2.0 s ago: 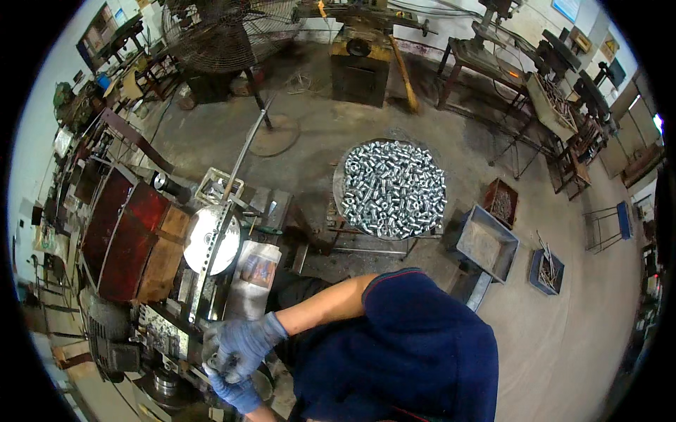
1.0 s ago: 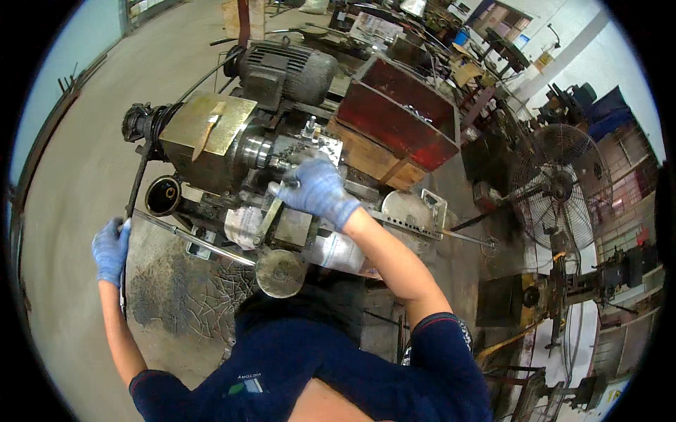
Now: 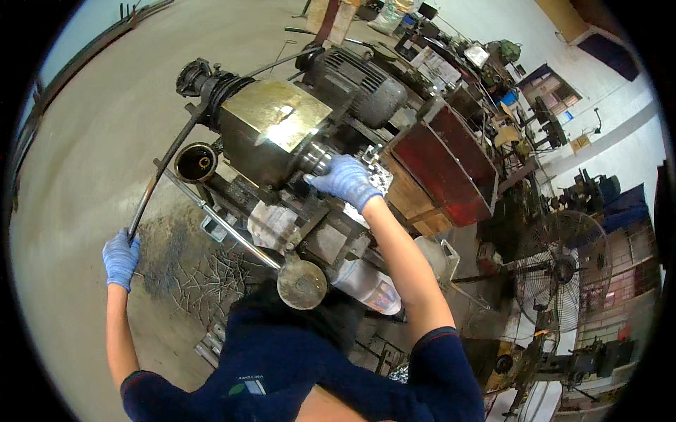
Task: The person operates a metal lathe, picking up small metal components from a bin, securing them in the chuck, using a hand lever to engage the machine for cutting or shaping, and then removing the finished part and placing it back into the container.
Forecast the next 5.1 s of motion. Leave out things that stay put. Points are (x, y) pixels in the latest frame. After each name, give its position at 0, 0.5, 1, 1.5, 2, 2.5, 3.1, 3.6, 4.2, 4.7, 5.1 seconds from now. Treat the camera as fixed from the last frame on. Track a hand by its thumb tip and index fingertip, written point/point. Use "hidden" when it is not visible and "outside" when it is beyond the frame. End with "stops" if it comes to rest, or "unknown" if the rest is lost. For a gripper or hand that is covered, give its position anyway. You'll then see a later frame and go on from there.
long dark steel clamping lever: (143, 203) (116, 170) (113, 196) stops
steel feed lever with large disc and perforated link: (470, 295) (470, 295) (473, 298) (464, 297) (438, 338) (433, 345) (432, 347) stops
shiny lathe tool slide: (375, 177) (375, 177) (375, 177) (357, 184) (359, 184) (360, 185) (360, 187) (361, 189) (363, 189) (366, 191) (367, 193)
left hand: (134, 236)/(125, 232) (102, 185)/(99, 183) (208, 222)/(204, 220) (175, 189)/(172, 193) (179, 169)/(183, 179) stops
right hand: (306, 181)/(330, 174) (319, 176)/(335, 173) (440, 265)/(445, 267) (453, 297)/(464, 291) (441, 366)/(446, 369) (430, 387)/(437, 392) (427, 389)/(435, 394) (426, 391)/(434, 396) (423, 392)/(432, 395) (423, 392)/(429, 398) (419, 394)/(427, 400)

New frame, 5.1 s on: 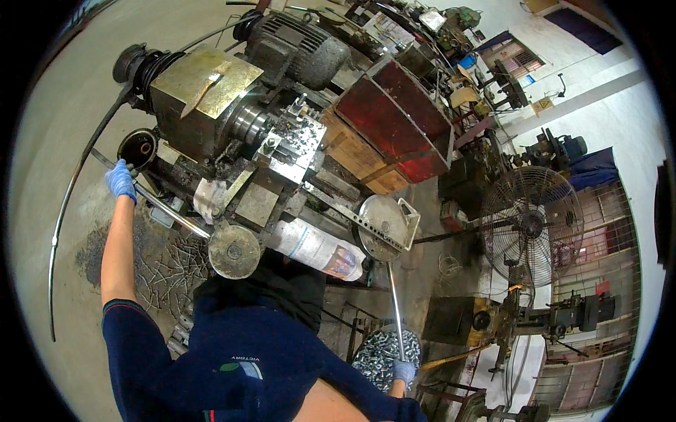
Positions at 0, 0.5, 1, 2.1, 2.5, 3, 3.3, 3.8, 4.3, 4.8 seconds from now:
long dark steel clamping lever: (67, 198) (67, 198) (67, 198) (67, 198) (67, 198) (67, 198) (73, 185) (98, 187) (96, 171) (90, 156)
steel feed lever with large disc and perforated link: (397, 313) (396, 314) (395, 315) (432, 253) stops
small silver metal fitting: (261, 131) (261, 131) (261, 131) (261, 131) (261, 131) (261, 131) (258, 128) (254, 127) (394, 119) hidden
left hand: (122, 157)/(126, 161) (122, 157)/(124, 161) (122, 158)/(124, 161) (115, 168)/(122, 171) (169, 203)/(157, 205) (159, 216)/(154, 212) (70, 168)/(68, 164) (102, 198)/(92, 206) (104, 175)/(98, 176) (100, 164)/(102, 167)
right hand: (395, 361)/(405, 366) (394, 358)/(402, 367) (393, 363)/(399, 369) (407, 250)/(429, 246) (373, 290)/(379, 292) (355, 202)/(363, 195) (242, 145)/(262, 138) (238, 143)/(257, 136) (376, 119)/(387, 124) (429, 279)/(429, 283)

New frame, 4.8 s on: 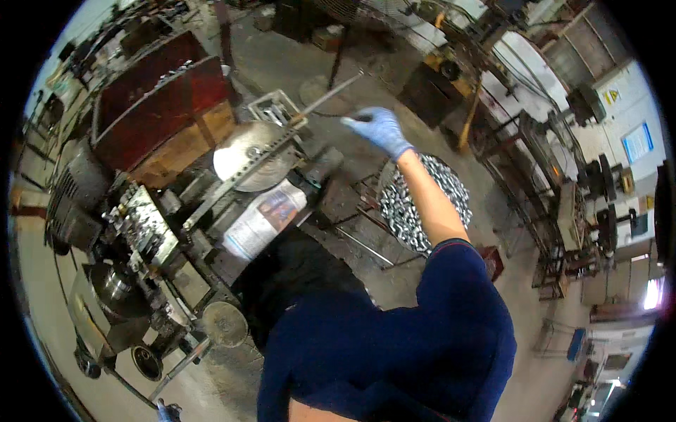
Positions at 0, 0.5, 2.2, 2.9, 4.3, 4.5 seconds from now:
long dark steel clamping lever: (154, 407) (152, 413) outside outside outside outside
small silver metal fitting: hidden (398, 179) (222, 245) (139, 254) (140, 246) (136, 255)
left hand: (158, 402)/(161, 398) (156, 407)/(162, 407) (200, 266)/(216, 256) (146, 407)/(148, 400) outside (191, 363)/(190, 365)
right hand: (345, 124)/(354, 122) (394, 185)/(404, 177) (232, 292)/(218, 277) (143, 292)/(139, 267) (136, 289)/(138, 265) (157, 235)/(162, 215)

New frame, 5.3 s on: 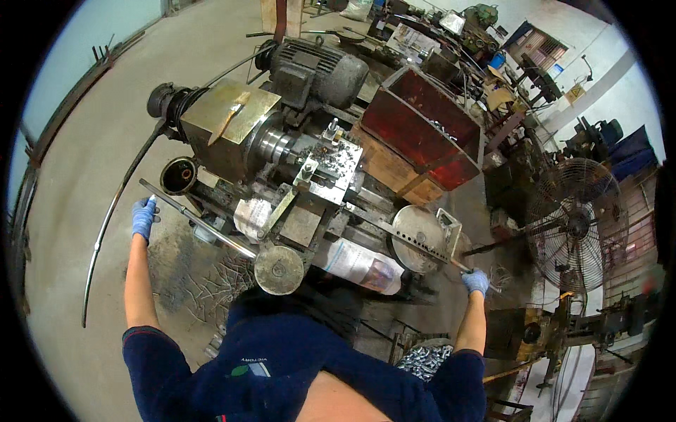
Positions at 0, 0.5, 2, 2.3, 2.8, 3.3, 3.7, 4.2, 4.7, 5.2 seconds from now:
steel feed lever with large disc and perforated link: (475, 276) (451, 322) (445, 325) (445, 326) (443, 327) (442, 329) (442, 329) (441, 337) (439, 330) (473, 271)
left hand: (154, 196)/(155, 199) (166, 185)/(170, 192) (166, 184)/(168, 188) (165, 184)/(167, 188) (166, 184)/(168, 187) (166, 184)/(167, 187) (166, 184)/(166, 186) (165, 185)/(166, 186) (163, 186)/(164, 188) (168, 188)/(170, 191)
right hand: (461, 273)/(471, 271) (456, 360)/(463, 366) (447, 371)/(452, 375) (445, 372)/(451, 376) (442, 373)/(449, 378) (440, 374)/(446, 380) (437, 376)/(444, 382) (436, 377)/(443, 383) (431, 345)/(440, 347) (470, 274)/(482, 272)

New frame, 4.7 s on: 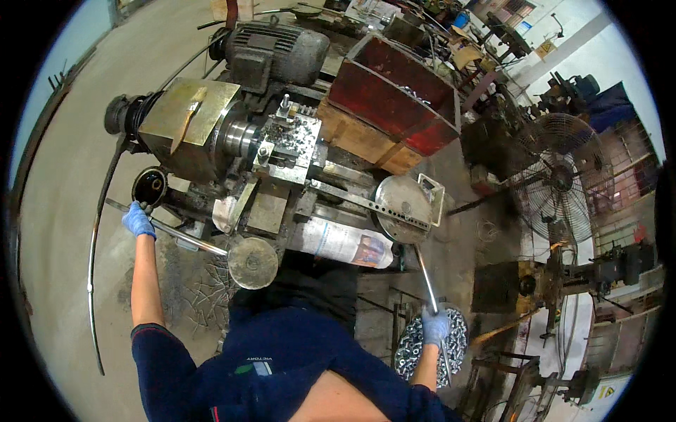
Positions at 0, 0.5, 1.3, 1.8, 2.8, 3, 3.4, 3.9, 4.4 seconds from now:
long dark steel clamping lever: (94, 238) (94, 238) (94, 238) (94, 238) (114, 211) (118, 200) (111, 189) (105, 203) (121, 222)
steel feed lever with large disc and perforated link: (432, 298) (459, 233) stops
small silver metal fitting: (258, 146) (258, 146) (258, 146) (258, 146) (288, 118) (405, 88) hidden hidden hidden
small silver metal fitting: hidden hidden hidden hidden hidden hidden hidden (422, 307) (429, 293)
left hand: (136, 200)/(137, 201) (141, 200)/(144, 203) (190, 233)/(186, 233) (137, 225)/(135, 223) (123, 214)/(121, 218) (126, 207)/(123, 214) (117, 203)/(118, 215) (115, 200)/(115, 212) (150, 203)/(146, 193)
right hand: (427, 312)/(437, 313) (457, 236)/(468, 233) (398, 268)/(407, 266) (272, 157)/(286, 144) (284, 120)/(304, 127) (376, 99)/(393, 97) (385, 240)/(394, 233) (425, 305)/(431, 308) (427, 295)/(430, 292)

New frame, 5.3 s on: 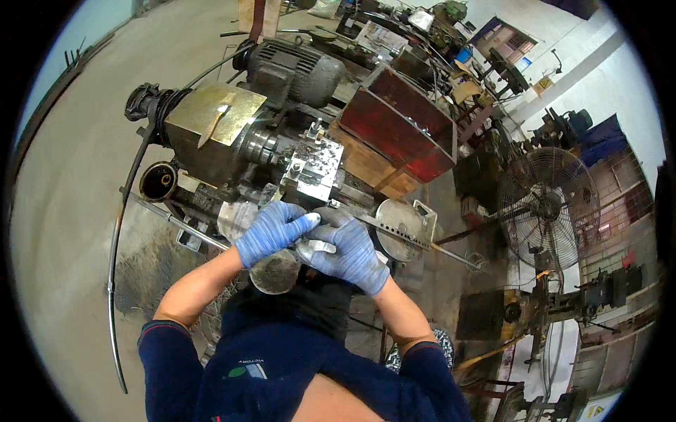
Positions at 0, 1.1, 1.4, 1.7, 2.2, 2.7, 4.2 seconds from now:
long dark steel clamping lever: (116, 233) (114, 241) (115, 245) (83, 213) (95, 220) stops
steel feed lever with large disc and perforated link: (456, 257) (456, 257) (456, 257) (456, 257) (456, 257) (453, 258) (448, 297)
small silver metal fitting: (314, 242) (278, 154) stops
left hand: (316, 219)/(308, 230) (116, 250)/(113, 255) (114, 254)/(109, 257) (76, 225)/(75, 225) (183, 238)/(177, 235) (158, 229)/(154, 225) (214, 141)/(213, 128)
right hand: (304, 254)/(308, 236) (263, 169)/(275, 157) (257, 172)/(276, 159) (260, 172)/(280, 165) (357, 197)/(367, 194) (440, 259)/(452, 252) (439, 289)/(445, 294)

